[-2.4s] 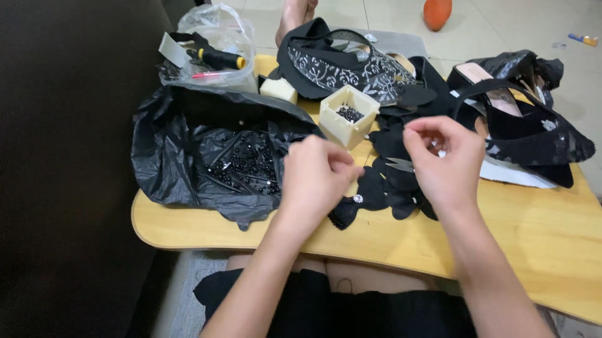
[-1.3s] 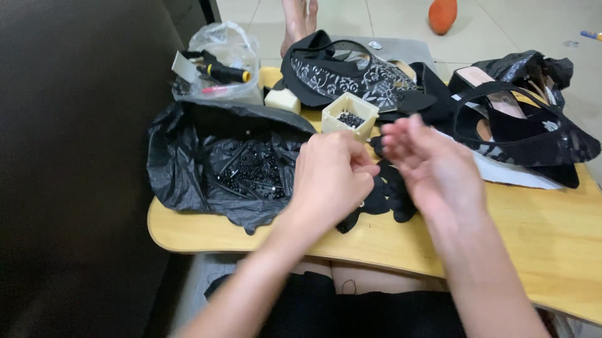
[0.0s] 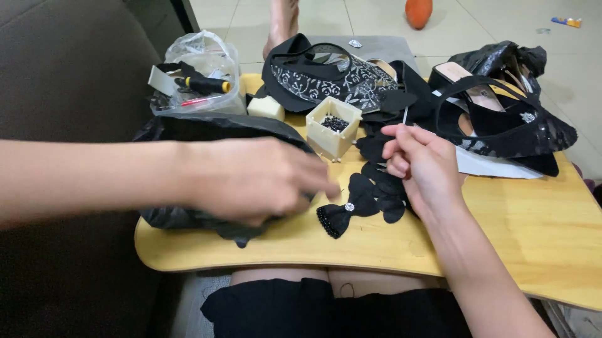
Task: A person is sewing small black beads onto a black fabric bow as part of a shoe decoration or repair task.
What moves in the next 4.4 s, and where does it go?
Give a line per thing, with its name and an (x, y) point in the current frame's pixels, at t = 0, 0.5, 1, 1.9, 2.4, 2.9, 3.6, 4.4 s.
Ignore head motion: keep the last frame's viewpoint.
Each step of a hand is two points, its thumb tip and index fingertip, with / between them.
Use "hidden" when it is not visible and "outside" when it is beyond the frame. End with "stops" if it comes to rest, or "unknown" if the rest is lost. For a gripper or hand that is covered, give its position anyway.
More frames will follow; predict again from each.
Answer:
sewing needle: (405, 116) (422, 115) hidden hidden (356, 143) (358, 152) hidden hidden
black sewing thread: hidden (339, 183) (334, 167) (325, 134) (338, 144) (342, 149) (341, 149) (339, 155)
left hand: (285, 205)/(286, 204) (294, 212)/(292, 213) (329, 146)/(350, 175) (319, 132)/(319, 145) (326, 140)/(331, 156) (325, 144)/(330, 157) (327, 146)/(330, 157) (319, 138)/(318, 153)
right hand: (404, 128)/(386, 127) (413, 133)/(407, 131) (346, 104)/(338, 101) (352, 139)/(337, 136) (360, 153)/(352, 152) (359, 159)/(353, 159) (352, 147)/(339, 137) (376, 129)/(365, 111)

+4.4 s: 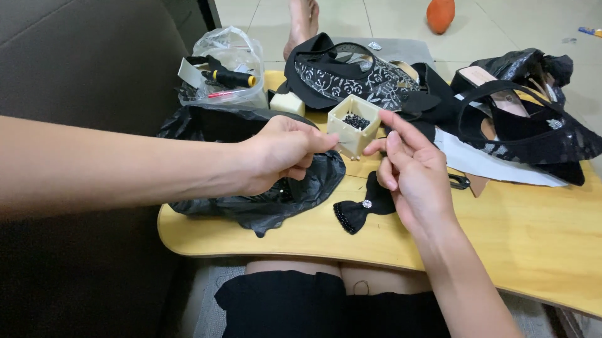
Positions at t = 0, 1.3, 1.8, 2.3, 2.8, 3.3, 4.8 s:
sewing needle: hidden (364, 140) (364, 138) (342, 136) (331, 145) (324, 158) (331, 151)
black sewing thread: (355, 156) (351, 156) (351, 153) (318, 154) (328, 155) (326, 162) (332, 159)
left hand: (336, 137)/(333, 152) (340, 151)/(338, 159) (339, 150)/(336, 158) (287, 158)/(288, 173) (321, 140)/(317, 151) (319, 151)/(317, 160) (330, 143)/(321, 155)
right hand: (392, 131)/(382, 113) (364, 147)/(359, 144) (364, 146)/(360, 141) (342, 149)/(338, 143) (339, 153)/(336, 148) (328, 161)/(325, 156) (322, 180)/(334, 135)

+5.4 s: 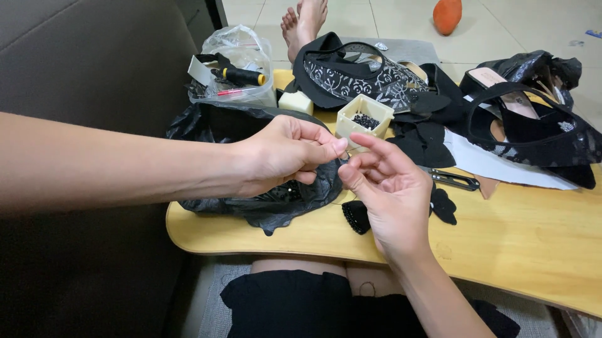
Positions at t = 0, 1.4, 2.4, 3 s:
sewing needle: (346, 156) (352, 159) hidden (372, 139)
black sewing thread: (346, 161) (352, 164) (351, 166) (363, 161)
left hand: (342, 147)/(332, 159) (345, 153)/(336, 167) (327, 156)/(337, 156) (324, 144)/(323, 150)
right hand: (341, 172)/(351, 136) (358, 160)/(358, 156) (355, 164)/(353, 176) (375, 142)/(370, 135)

